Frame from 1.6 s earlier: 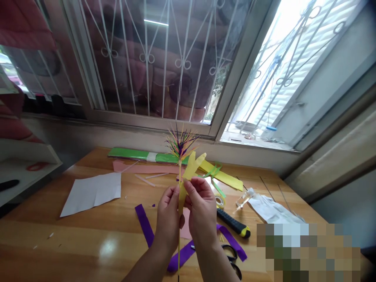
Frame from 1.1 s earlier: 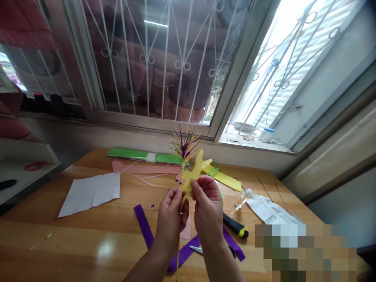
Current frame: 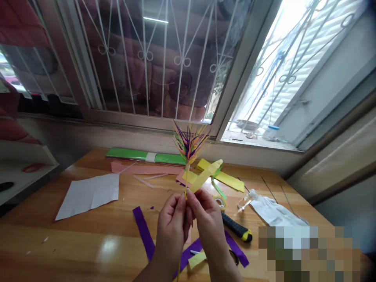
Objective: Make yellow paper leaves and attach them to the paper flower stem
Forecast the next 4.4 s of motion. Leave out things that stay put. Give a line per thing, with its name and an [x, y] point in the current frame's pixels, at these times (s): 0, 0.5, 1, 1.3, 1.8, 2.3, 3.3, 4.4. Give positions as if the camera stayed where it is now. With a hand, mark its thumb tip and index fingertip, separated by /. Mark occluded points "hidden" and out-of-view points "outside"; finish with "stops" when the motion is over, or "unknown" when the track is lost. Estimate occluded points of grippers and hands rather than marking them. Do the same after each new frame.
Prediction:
multicolored paper flower on yellow stem: [187, 164] [194, 163] [195, 160] [192, 160] [186, 173] [172, 177] [179, 170] [175, 176]
narrow yellow paper leaf: [206, 175] [207, 173] [206, 170] [201, 173] [182, 173] [172, 182] [182, 180] [183, 187]
yellow paper leaf strip: [197, 259] [197, 259] [197, 259] [197, 259] [197, 259] [197, 259] [186, 178] [194, 230]
left hand: [188, 193]/[187, 211] [195, 197]/[195, 207] [193, 197]/[195, 206] [193, 195]/[193, 203] [184, 206]/[186, 207] [175, 205]/[174, 206] [175, 208]/[182, 217] [176, 211]/[178, 216]
right hand: [186, 192]/[186, 200] [190, 187]/[193, 197] [190, 185]/[192, 196] [196, 191]/[189, 192] [196, 207]/[194, 209] [210, 237]/[214, 237] [181, 188]/[187, 184] [211, 209]/[208, 199]

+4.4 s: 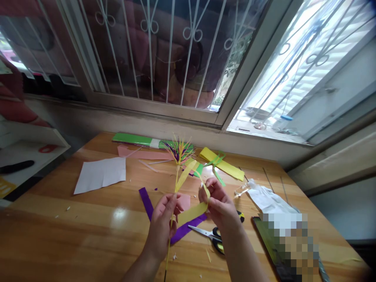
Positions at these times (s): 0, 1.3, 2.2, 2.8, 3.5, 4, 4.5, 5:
multicolored paper flower on yellow stem: [179, 164] [176, 165] [178, 163] [175, 163] [174, 165] [175, 167] [194, 174] [196, 175]
narrow yellow paper leaf: [185, 175] [183, 175] [184, 175] [185, 175] [170, 180] [171, 179] [179, 180] [187, 183]
yellow paper leaf strip: [193, 213] [190, 205] [198, 190] [196, 185] [196, 183] [198, 185] [210, 197] [203, 202]
left hand: [178, 195]/[180, 200] [188, 207]/[178, 199] [190, 208]/[178, 197] [192, 212]/[175, 198] [174, 198]/[175, 201] [188, 205]/[182, 212] [206, 213]/[200, 217] [208, 212]/[200, 218]
right hand: [210, 197]/[208, 187] [191, 198]/[180, 197] [189, 198]/[181, 194] [187, 199]/[182, 191] [187, 193]/[185, 185] [187, 194]/[187, 187] [203, 203]/[200, 197] outside/[310, 274]

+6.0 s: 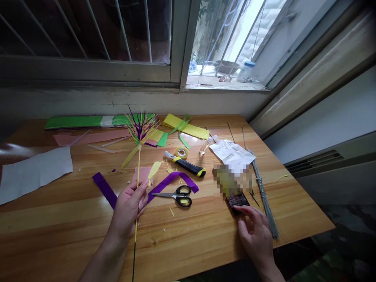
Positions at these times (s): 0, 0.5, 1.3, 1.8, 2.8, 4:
right hand: [243, 217]/[240, 207] [251, 216]/[249, 204] stops

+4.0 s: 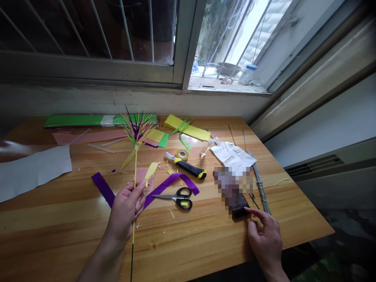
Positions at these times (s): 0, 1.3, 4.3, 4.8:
multicolored paper flower on yellow stem: [136, 147] [135, 147] [145, 134] [158, 145]
yellow paper leaf strip: [150, 172] [150, 172] [157, 158] [169, 170]
left hand: [149, 182]/[145, 191] [149, 181]/[145, 190] [155, 165]/[154, 170] [159, 184]/[159, 191]
right hand: [254, 221]/[249, 210] [258, 222]/[254, 210] [104, 275]/[91, 271] [163, 177]/[164, 177]

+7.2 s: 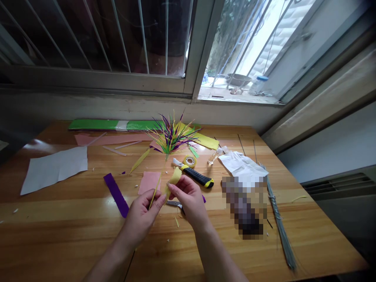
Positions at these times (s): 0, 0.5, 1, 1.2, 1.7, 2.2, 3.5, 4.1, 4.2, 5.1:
multicolored paper flower on yellow stem: [167, 155] [160, 154] [145, 147] [145, 148] [155, 144] [156, 147] [162, 148] [163, 148] [163, 148] [157, 146]
yellow paper leaf strip: [174, 179] [177, 178] [176, 180] [173, 181] [162, 201] [161, 184] [168, 197] [170, 198] [169, 199] [164, 202]
black-handled scissors: [178, 205] [178, 205] [178, 205] [178, 205] [178, 205] [181, 206] [180, 212] [178, 210] [179, 210] [185, 201]
left hand: [166, 196]/[167, 202] [161, 194]/[161, 201] [149, 185]/[151, 189] [152, 183]/[152, 188] [166, 179]/[162, 181] [164, 183]/[159, 186] [171, 190]/[168, 196] [171, 191]/[169, 197] [171, 191]/[169, 196] [168, 188]/[165, 189]
right hand: [169, 184]/[170, 185] [173, 180]/[177, 178] [171, 183]/[177, 174] [167, 191]/[173, 175] [160, 216]/[161, 193] [197, 214]/[189, 204] [175, 226]/[178, 227] [172, 222]/[180, 233] [174, 222]/[181, 232] [181, 211]/[191, 216]

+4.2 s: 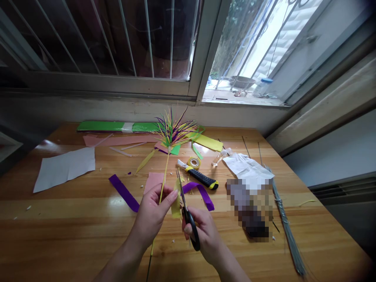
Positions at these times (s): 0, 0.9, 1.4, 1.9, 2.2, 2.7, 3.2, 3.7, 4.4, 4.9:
multicolored paper flower on yellow stem: [169, 150] [163, 148] [176, 154] [174, 156] [172, 151] [175, 152] [165, 148] [166, 147] [165, 147] [163, 147]
yellow paper leaf strip: [176, 199] [171, 202] [174, 220] [169, 210] [172, 210] [177, 210] [176, 201] stops
yellow paper leaf strip: hidden hidden hidden [162, 246] [202, 220] [202, 220] [202, 220] hidden hidden hidden
black-handled scissors: [186, 210] [190, 202] [204, 182] [196, 175] [193, 172] [198, 173] [204, 192] [188, 210] stops
left hand: [177, 192]/[175, 196] [175, 188]/[171, 189] [182, 196]/[179, 194] [173, 189]/[178, 198] [182, 195]/[179, 193] [186, 199]/[183, 193] [179, 187]/[175, 186] [181, 187]/[178, 188] stops
right hand: [181, 222]/[187, 233] [186, 212]/[197, 217] [185, 191]/[187, 188] [174, 191]/[184, 185] [174, 189]/[187, 183] [180, 189]/[191, 183] [194, 201]/[192, 200] [179, 222]/[187, 230] [180, 223]/[185, 231] [184, 222]/[185, 227]

